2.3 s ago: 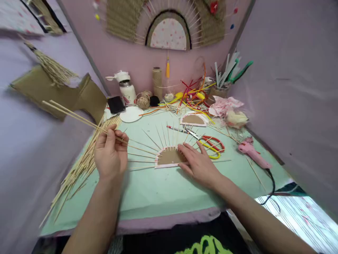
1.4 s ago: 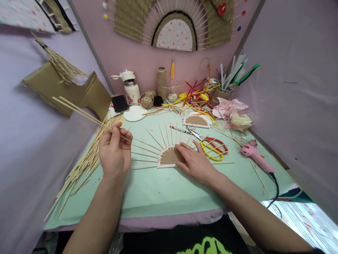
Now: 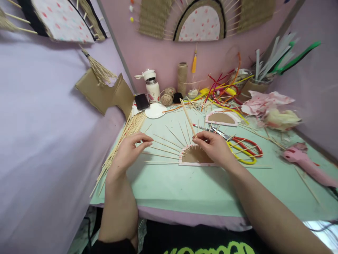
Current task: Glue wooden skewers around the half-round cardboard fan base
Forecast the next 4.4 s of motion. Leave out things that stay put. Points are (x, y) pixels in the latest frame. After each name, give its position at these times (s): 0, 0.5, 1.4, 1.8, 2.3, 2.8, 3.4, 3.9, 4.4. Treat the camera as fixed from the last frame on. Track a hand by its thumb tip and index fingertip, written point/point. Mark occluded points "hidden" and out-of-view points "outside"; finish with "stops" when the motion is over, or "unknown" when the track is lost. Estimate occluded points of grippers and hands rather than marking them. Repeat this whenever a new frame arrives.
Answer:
left hand: (153, 142)/(154, 142) (162, 155)/(165, 161) (158, 148)/(161, 150) (158, 147)/(162, 149) (157, 150)/(161, 153) (156, 152)/(160, 155) (156, 141)/(159, 141) (155, 144)/(157, 147) (151, 145)/(155, 148)

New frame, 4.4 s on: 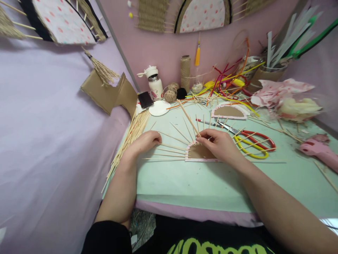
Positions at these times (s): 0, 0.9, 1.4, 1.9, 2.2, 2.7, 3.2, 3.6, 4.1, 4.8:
thin wooden skewer: (189, 119) (189, 119) (189, 120) (189, 118) (189, 119) (188, 119) (188, 120) (188, 121) (185, 117) (173, 140)
thin wooden skewer: (188, 119) (188, 119) (188, 120) (189, 118) (188, 119) (187, 119) (187, 120) (187, 121) (185, 117) (187, 128)
left hand: (157, 142)/(160, 144) (155, 143)/(158, 144) (156, 141)/(159, 143) (163, 132)/(166, 132) (167, 136)/(168, 137) (165, 136)/(166, 138) (166, 136)/(167, 138) (157, 123)/(158, 124) (174, 123)/(175, 120) (164, 118)/(160, 117)

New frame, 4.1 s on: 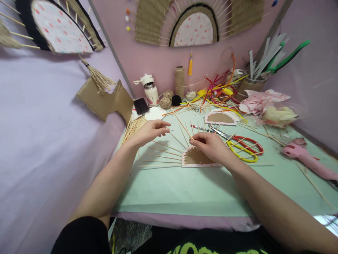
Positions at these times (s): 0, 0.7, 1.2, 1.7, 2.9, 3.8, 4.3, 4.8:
thin wooden skewer: (181, 123) (170, 146) (172, 139) (170, 144) stops
thin wooden skewer: (181, 123) (183, 134) (184, 127) stops
left hand: (170, 129)/(171, 126) (161, 124)/(156, 124) (162, 125)/(157, 126) (160, 132)/(158, 131) (165, 139)/(167, 142) (165, 138)/(166, 142) (161, 135)/(163, 136) (163, 138)/(166, 141)

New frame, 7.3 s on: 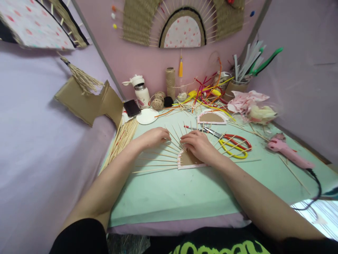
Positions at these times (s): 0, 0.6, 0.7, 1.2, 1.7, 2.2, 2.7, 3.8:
thin wooden skewer: (175, 140) (169, 141) (168, 140) (168, 140) (170, 136) stops
left hand: (165, 140)/(171, 143) (149, 121)/(152, 119) (145, 117)/(149, 114) (141, 119)/(147, 111) (141, 119)/(147, 110) (142, 119)/(148, 110) (144, 120)/(149, 110) (145, 121)/(150, 112)
right hand: (185, 143)/(179, 144) (175, 143)/(171, 145) (173, 144)/(169, 145) (171, 140)/(173, 144) (172, 142)/(172, 148) (172, 142)/(172, 147) (183, 139)/(182, 144) (180, 137)/(181, 141)

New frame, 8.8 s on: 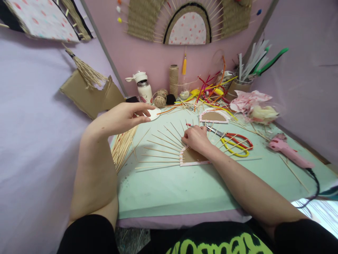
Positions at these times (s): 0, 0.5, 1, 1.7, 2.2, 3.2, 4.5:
left hand: (153, 118)/(155, 109) (153, 118)/(155, 110) (153, 118)/(155, 109) (151, 119)/(154, 110) (152, 118)/(155, 110) (144, 112)/(143, 114) (141, 110)/(139, 112)
right hand: (186, 137)/(187, 141) (185, 137)/(187, 142) (191, 132)/(191, 137) (190, 136)/(190, 140) (189, 135)/(190, 140) (205, 126)/(206, 131) (282, 151)/(282, 144)

